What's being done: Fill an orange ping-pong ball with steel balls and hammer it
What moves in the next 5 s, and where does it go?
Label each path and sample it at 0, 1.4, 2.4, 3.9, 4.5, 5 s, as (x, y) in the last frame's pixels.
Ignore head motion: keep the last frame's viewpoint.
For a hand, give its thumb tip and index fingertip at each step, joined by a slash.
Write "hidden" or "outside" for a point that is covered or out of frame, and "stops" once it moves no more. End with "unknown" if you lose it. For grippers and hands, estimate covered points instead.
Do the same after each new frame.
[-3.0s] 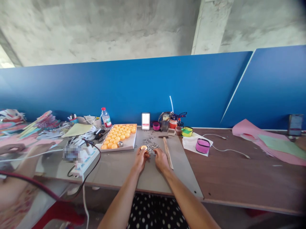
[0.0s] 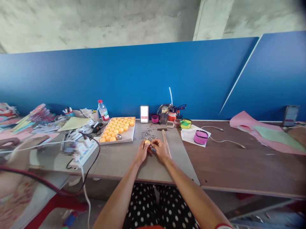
left hand: (149, 142)/(149, 142) (143, 140)/(145, 142) (145, 142)/(143, 139) (147, 143)/(147, 142) (149, 144)/(148, 142) (150, 145)/(148, 142)

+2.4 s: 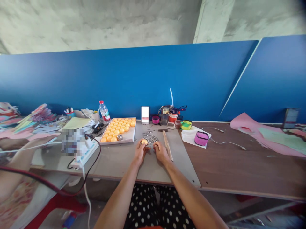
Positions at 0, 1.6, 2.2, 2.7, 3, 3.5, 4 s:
left hand: (146, 142)/(144, 139) (148, 144)/(148, 142) (150, 144)/(149, 142) (151, 146)/(149, 143) (151, 146)/(149, 143) (143, 141)/(142, 139) (142, 142)/(142, 140)
right hand: (156, 146)/(153, 146) (152, 147)/(152, 146) (153, 147)/(153, 147) (153, 147)/(153, 147) (153, 147)/(153, 148) (160, 145)/(159, 142) (168, 146)/(168, 143)

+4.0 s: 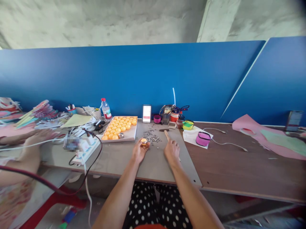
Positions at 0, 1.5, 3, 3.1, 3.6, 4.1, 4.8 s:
wooden-handled hammer: (171, 143) (163, 155) (158, 160) (160, 160) (158, 162) (161, 161) (161, 162)
right hand: (169, 145)/(169, 142) (159, 155)/(157, 152) (156, 163)/(152, 153) (157, 161)/(153, 151) stops

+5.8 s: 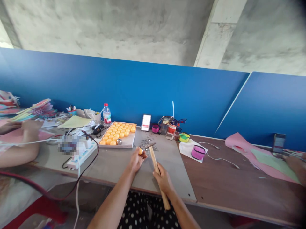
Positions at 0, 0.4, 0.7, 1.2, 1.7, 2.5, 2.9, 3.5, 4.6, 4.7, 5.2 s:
wooden-handled hammer: (158, 173) (156, 174) (156, 174) (158, 172) (156, 174) (159, 172) (156, 174) (159, 173) (169, 153) stops
left hand: (139, 147)/(142, 150) (136, 147)/(141, 151) (136, 146)/(141, 151) (138, 146)/(141, 151) (139, 147)/(141, 148) (137, 146)/(143, 148) (137, 146)/(143, 148) (145, 149)/(143, 150) (142, 148)/(142, 150) stops
right hand: (154, 173)/(152, 162) (154, 174)/(151, 163) (153, 174)/(151, 163) (154, 173)/(152, 162) (154, 174)/(152, 162) (154, 173)/(152, 161) (153, 174)/(151, 162) (155, 172)/(153, 163) (165, 151)/(167, 153) (165, 150)/(167, 152) (164, 150)/(164, 153)

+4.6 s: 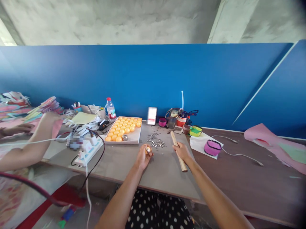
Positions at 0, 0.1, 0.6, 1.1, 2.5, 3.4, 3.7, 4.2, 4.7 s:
orange ping-pong ball: (148, 150) (148, 150) (150, 151) (151, 151) (150, 143) (149, 139) (148, 138) stops
left hand: (148, 145)/(149, 147) (148, 145)/(149, 147) (149, 144)/(151, 148) (150, 145)/(153, 148) (153, 143)/(153, 139) (152, 137)/(152, 134) (151, 136)/(151, 133) stops
right hand: (174, 146)/(175, 148) (173, 145)/(175, 148) (172, 145)/(173, 148) (173, 144)/(172, 142) (173, 147)/(172, 144) (173, 144)/(172, 140) (170, 143)/(169, 139) (154, 132)/(154, 129) (150, 135)/(149, 132)

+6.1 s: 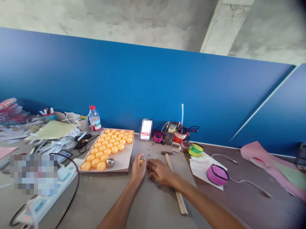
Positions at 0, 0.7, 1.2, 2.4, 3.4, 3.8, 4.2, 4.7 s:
orange ping-pong ball: (141, 162) (142, 162) (141, 161) (142, 161) (149, 160) stops

